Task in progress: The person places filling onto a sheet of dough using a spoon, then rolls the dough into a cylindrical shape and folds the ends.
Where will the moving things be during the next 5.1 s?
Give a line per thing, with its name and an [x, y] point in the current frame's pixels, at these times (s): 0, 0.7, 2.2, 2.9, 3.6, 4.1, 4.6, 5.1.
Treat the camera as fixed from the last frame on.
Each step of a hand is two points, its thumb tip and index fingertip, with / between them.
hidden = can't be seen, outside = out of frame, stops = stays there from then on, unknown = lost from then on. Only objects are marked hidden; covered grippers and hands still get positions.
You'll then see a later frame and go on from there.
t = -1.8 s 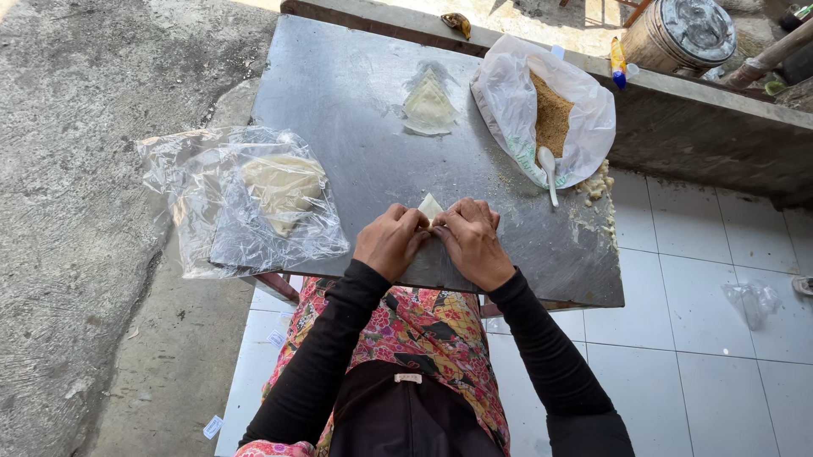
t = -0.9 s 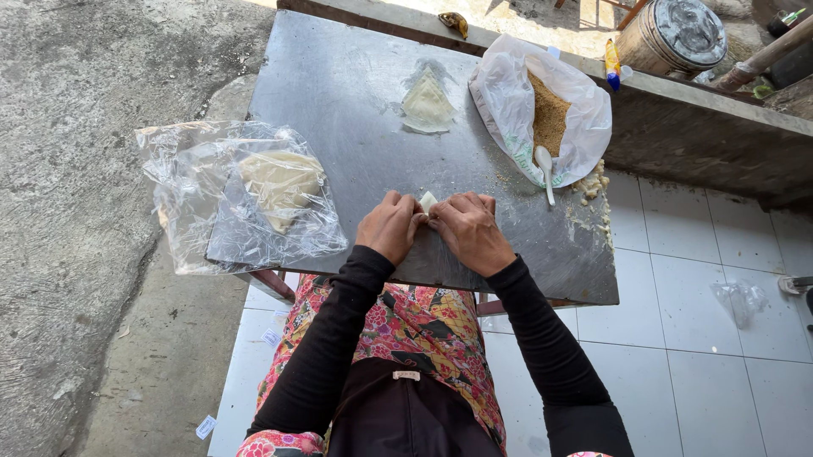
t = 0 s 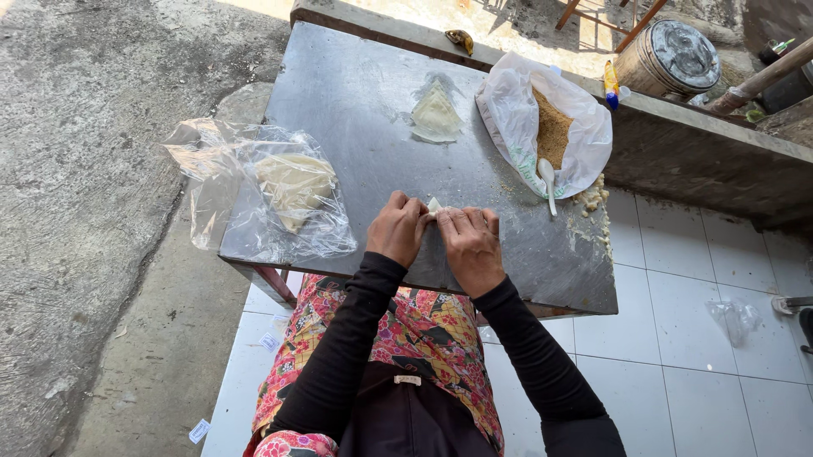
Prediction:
white plastic spoon: [549, 182] [549, 182] [549, 182] [549, 182] [548, 182] [542, 182] [547, 168] [547, 144]
thin dough wrapper: [434, 211] [431, 195] hidden hidden hidden hidden hidden hidden
thin dough wrapper: hidden hidden hidden [435, 156] [422, 214] stops
left hand: [427, 214]/[419, 212] [419, 203]/[413, 199] [431, 135]/[407, 127] [427, 150]/[414, 143] [407, 211]/[396, 211] stops
right hand: [446, 229]/[440, 212] [462, 198]/[436, 168] [435, 349]/[430, 328] [484, 332]/[481, 310] [542, 206]/[554, 200] [547, 199]/[556, 197] [555, 176]/[566, 172] [553, 149]/[558, 146]

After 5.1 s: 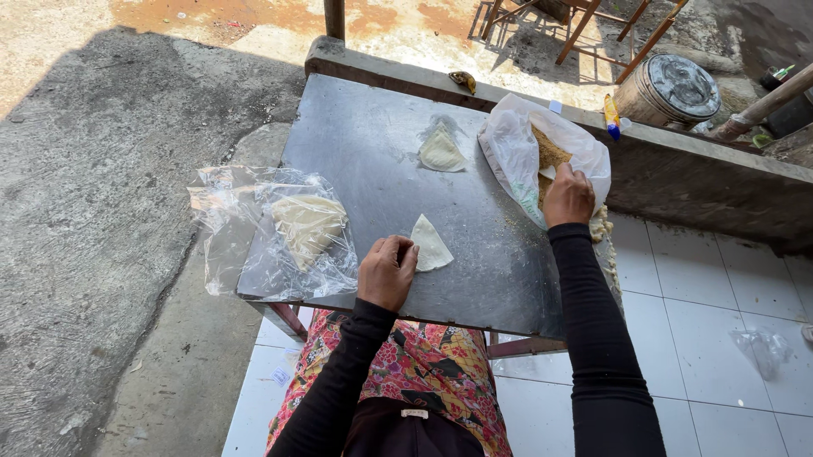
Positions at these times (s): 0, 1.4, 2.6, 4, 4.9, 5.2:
white plastic spoon: [551, 175] [446, 252] [561, 205] [557, 223] stops
left hand: [414, 246]/[408, 246] [405, 244]/[401, 236] [410, 242]/[406, 238] [418, 251]/[417, 242] [422, 263]/[421, 253] [419, 261]/[420, 254]
right hand: [558, 179]/[562, 177] [470, 270]/[470, 269] [577, 224]/[583, 221] [439, 260]/[432, 248] [437, 264]/[429, 250] [441, 264]/[437, 252]

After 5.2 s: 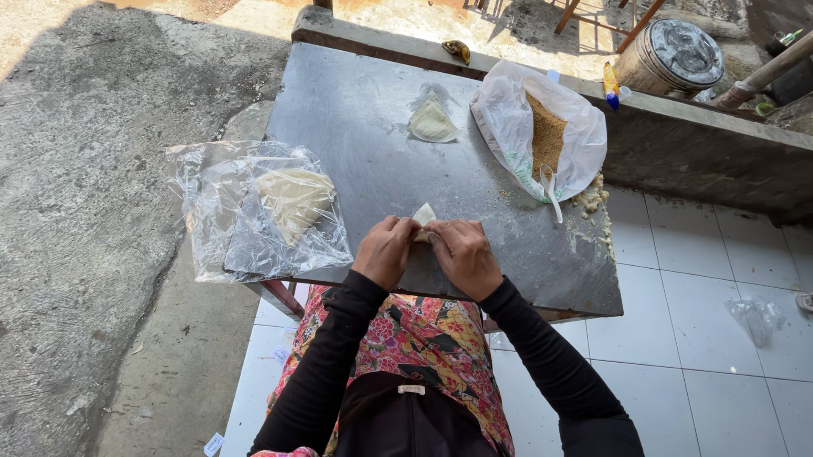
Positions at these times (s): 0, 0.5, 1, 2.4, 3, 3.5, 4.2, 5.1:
thin dough wrapper: [423, 223] [421, 224] [424, 220] [421, 216] [419, 204] [424, 201] [434, 195] hidden
left hand: [412, 235]/[412, 228] [412, 228]/[405, 217] [416, 231]/[411, 226] [415, 215]/[406, 215] [406, 206]/[403, 201] [407, 208]/[404, 204] [408, 212]/[405, 208] [418, 217]/[410, 212]
right hand: [433, 237]/[429, 225] [434, 227]/[433, 221] [428, 232]/[426, 225] [427, 227]/[427, 220] [442, 214]/[431, 187] [440, 206]/[429, 181] [439, 197]/[438, 186] [405, 344]/[399, 341]

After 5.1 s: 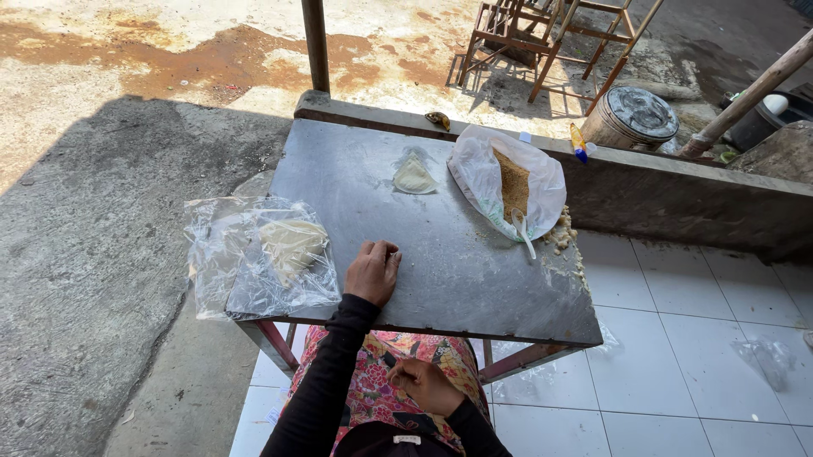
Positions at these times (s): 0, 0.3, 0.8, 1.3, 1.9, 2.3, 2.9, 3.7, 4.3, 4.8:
small stack of triangular dough wrappers: [413, 176] [413, 176] [413, 176] [422, 182] [413, 202] [402, 200] stops
left hand: [397, 254]/[391, 251] [405, 228]/[401, 228] [412, 187]/[393, 181] [414, 186]/[404, 177] [396, 200]/[395, 188] [384, 198]/[381, 191] [389, 199]/[385, 193] [389, 205]/[388, 192] [399, 210]/[388, 196] [396, 205]/[390, 195]
right hand: [393, 378]/[388, 376] [445, 337]/[433, 330] [442, 210]/[444, 205] [434, 217]/[434, 209] [433, 215]/[436, 206] [410, 230]/[412, 209] [415, 204]/[417, 203] [394, 222]/[409, 201] [409, 210]/[414, 203] [452, 193]/[455, 187]

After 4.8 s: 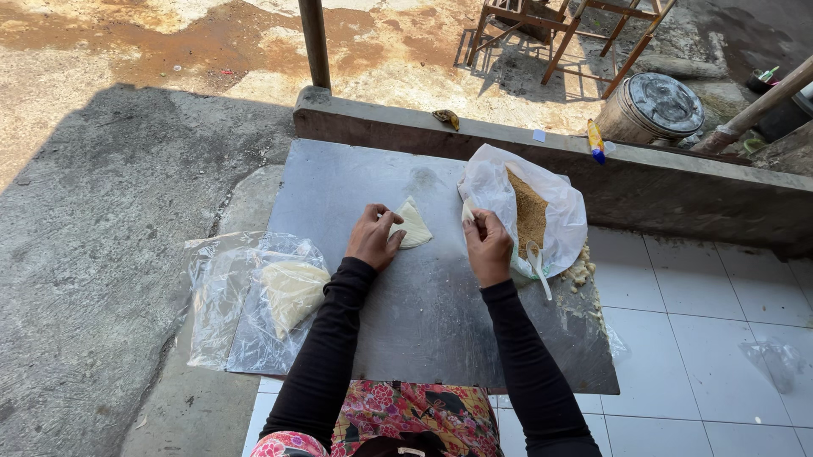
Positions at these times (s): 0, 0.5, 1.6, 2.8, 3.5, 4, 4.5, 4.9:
white plastic spoon: [540, 270] [540, 270] [540, 270] [534, 239] [530, 242] [439, 277] [457, 258] [542, 263]
thin dough wrapper: [467, 213] [427, 269] stops
left hand: [402, 231]/[397, 220] [413, 253]/[405, 258] [415, 281]/[412, 257] [411, 280]/[411, 261] [407, 279]/[406, 261] [405, 276]/[403, 261] [402, 266]/[403, 261] [406, 277]/[408, 264]
right hand: [464, 221]/[467, 214] [414, 294]/[417, 276] [456, 282]/[451, 273] [540, 250]/[548, 252] [543, 256]/[541, 260] [459, 286]/[463, 279] [476, 282]/[478, 273] [549, 274]/[558, 267]

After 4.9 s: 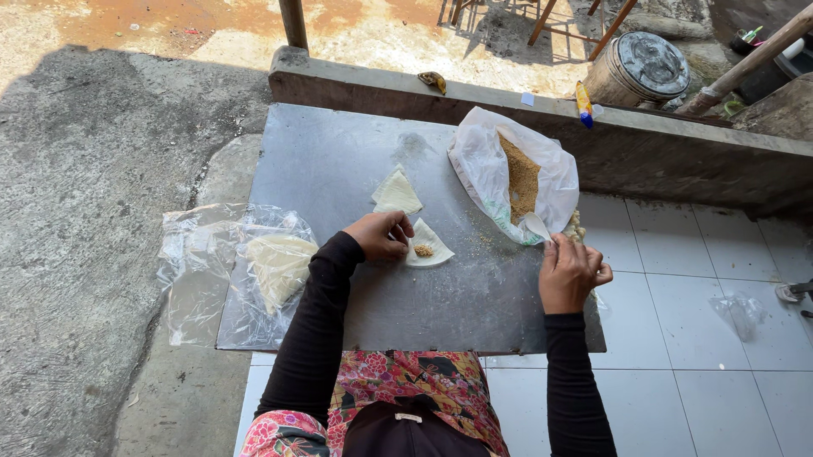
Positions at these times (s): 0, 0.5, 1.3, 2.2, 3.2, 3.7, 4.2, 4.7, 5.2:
thin dough wrapper: [427, 246] [424, 246] [421, 244] [421, 240] [421, 233] [419, 233] [421, 227] stops
right hand: [547, 242]/[556, 235] [455, 264]/[450, 249] [428, 260]/[427, 242] [429, 265]/[425, 250] [427, 257]/[425, 243] [426, 243]/[426, 230] [424, 244]/[423, 237] [424, 242]/[425, 236] [425, 240]/[424, 231]

